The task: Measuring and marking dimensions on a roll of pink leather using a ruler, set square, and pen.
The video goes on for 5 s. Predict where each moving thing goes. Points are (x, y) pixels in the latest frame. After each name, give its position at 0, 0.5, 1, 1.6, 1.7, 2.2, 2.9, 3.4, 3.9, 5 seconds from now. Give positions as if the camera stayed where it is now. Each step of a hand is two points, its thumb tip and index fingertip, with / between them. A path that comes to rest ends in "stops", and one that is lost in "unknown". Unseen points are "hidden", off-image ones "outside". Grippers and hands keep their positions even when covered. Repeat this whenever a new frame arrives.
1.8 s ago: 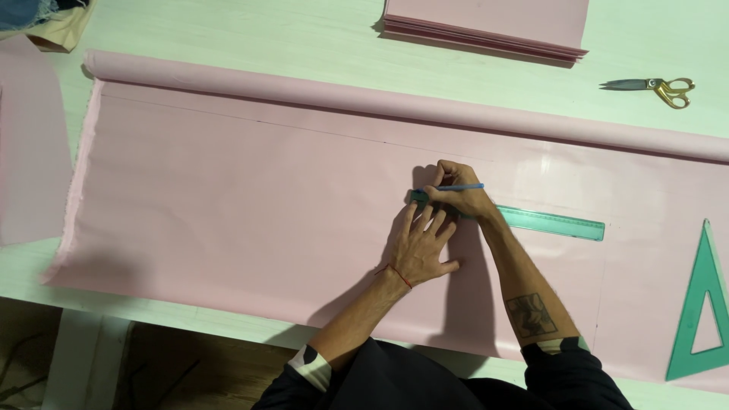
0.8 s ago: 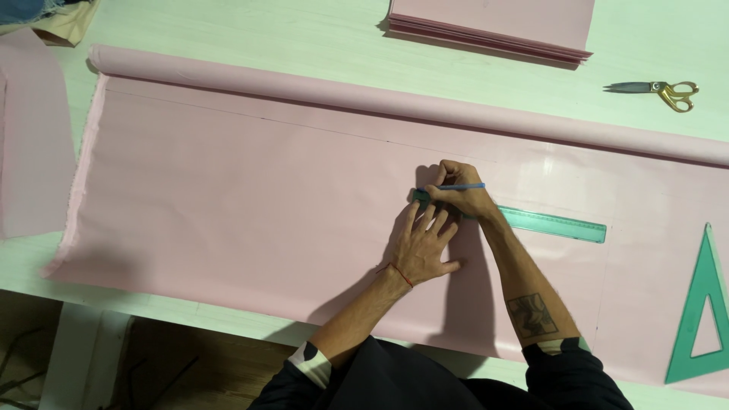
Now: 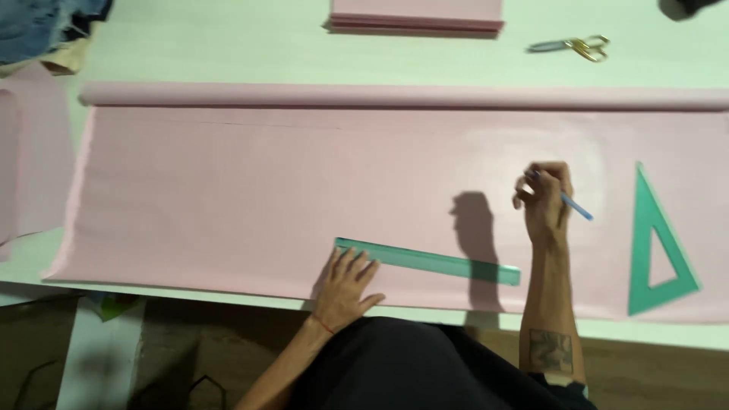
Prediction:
green straight ruler: (427, 262) (437, 263) (436, 264) (438, 262) (438, 262) (438, 260) (440, 259) (441, 256) (472, 275) (470, 277)
blue pen: (566, 199) (548, 315) (541, 312) (539, 313) (538, 313) (536, 311) (537, 313) (558, 306) (423, 253) (412, 251)
left hand: (385, 300)/(378, 260) (389, 294)/(387, 267) (381, 288)/(386, 268) (383, 288)/(386, 266) (383, 289)/(384, 266) (386, 291)/(385, 266) (385, 290)/(386, 265) (388, 290)/(390, 264) (417, 302)/(411, 289) (419, 306)/(416, 290)
right hand: (534, 173)/(535, 171) (521, 295)/(539, 278) (520, 290)/(536, 273) (520, 291)/(536, 269) (520, 290)/(536, 268) (521, 288)/(536, 266) (522, 289)/(538, 267) (544, 283)/(548, 263) (400, 257)/(405, 254) (387, 255)/(401, 254)

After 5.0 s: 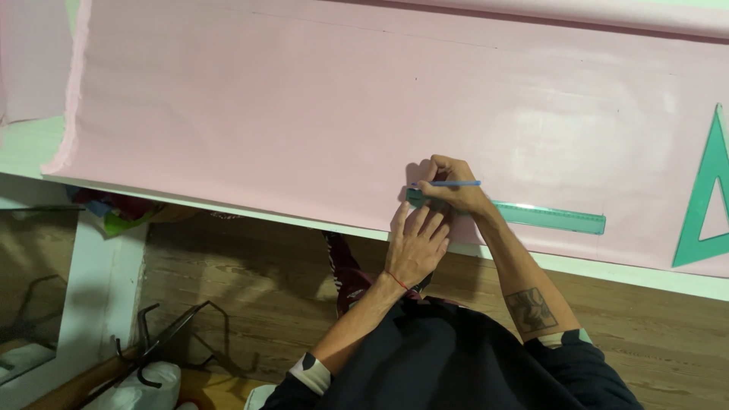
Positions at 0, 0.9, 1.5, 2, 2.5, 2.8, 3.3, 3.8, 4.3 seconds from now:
green straight ruler: (506, 212) (501, 210) (504, 212) (504, 213) (503, 212) (504, 214) (483, 224) (348, 170) (413, 157)
blue pen: (447, 183) (471, 163) (442, 183) (441, 186) (440, 186) (443, 186) (458, 165) (484, 181) (515, 212)
left hand: (448, 241)/(445, 225) (451, 241)/(445, 213) (450, 243)/(443, 222) (451, 245)/(445, 226) (452, 246)/(444, 227) (452, 246)/(445, 226) (438, 249)/(427, 219) (351, 173)/(318, 128) (418, 169)/(419, 116)
right hand: (418, 186)/(434, 186) (441, 158)/(454, 164) (417, 186)/(429, 184) (415, 189)/(431, 187) (415, 187)/(430, 186) (416, 188)/(432, 188) (428, 164)/(442, 167) (458, 169)/(468, 178) (490, 199)/(500, 206)

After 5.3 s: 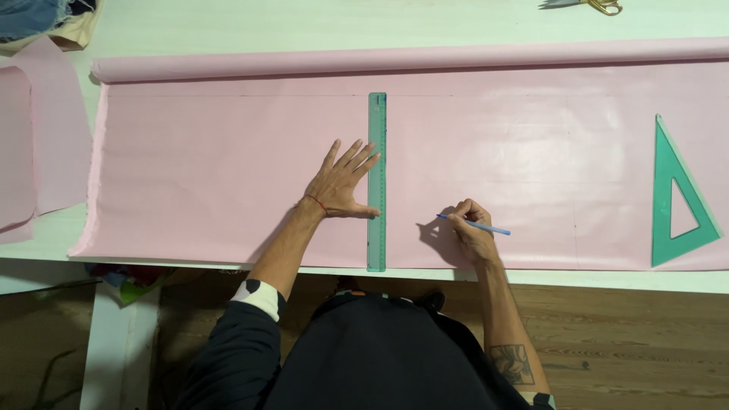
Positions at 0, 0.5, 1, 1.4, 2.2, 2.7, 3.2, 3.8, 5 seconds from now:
green straight ruler: (377, 182) (377, 179) (382, 186) (383, 187) (378, 177) (367, 181) (248, 184) (295, 154) (290, 153)
blue pen: (474, 224) (470, 215) (419, 131) (411, 120) (420, 284) (424, 272) (474, 250) (405, 197) (391, 192)
left hand: (380, 220)/(378, 154) (379, 221)/(377, 155) (384, 225)/(380, 159) (384, 226)/(383, 161) (378, 221)/(379, 155) (370, 226)/(369, 158) (257, 206)/(228, 183) (273, 189)/(259, 159) (265, 195)/(251, 163)
right hand: (449, 215)/(459, 219) (444, 207)/(455, 211) (411, 120)/(410, 121) (402, 109)/(404, 110) (409, 276)/(410, 273) (414, 261)/(412, 258) (477, 235)/(467, 234) (395, 193)/(391, 179) (371, 188)/(376, 167)

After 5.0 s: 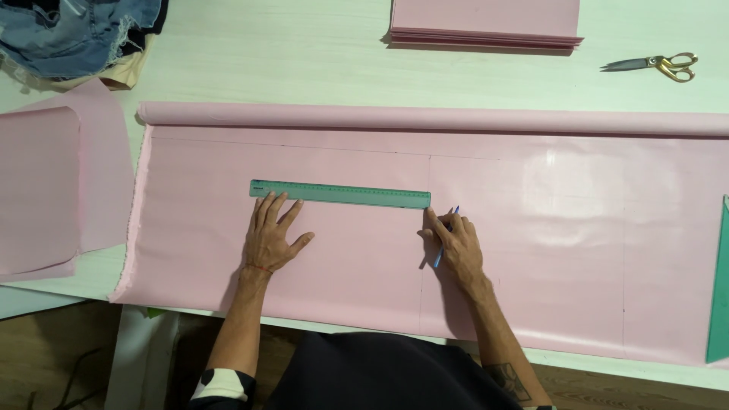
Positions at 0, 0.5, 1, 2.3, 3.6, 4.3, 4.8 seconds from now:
green straight ruler: (341, 194) (340, 195) (360, 198) (375, 191) (366, 193) (373, 195) (374, 194)
blue pen: (447, 237) (447, 238) (421, 217) (311, 174) (336, 150) (309, 176) (310, 176)
left hand: (313, 237)/(300, 203) (314, 237)/(300, 203) (325, 250)/(314, 206) (338, 251)/(327, 209) (338, 246)/(324, 202) (342, 249)/(328, 213) (344, 249)/(329, 214)
right hand: (424, 232)/(430, 210) (422, 234)/(429, 210) (407, 195)/(408, 193) (291, 180)/(302, 177) (314, 148)/(324, 152) (290, 181)/(300, 178) (290, 182)/(301, 178)

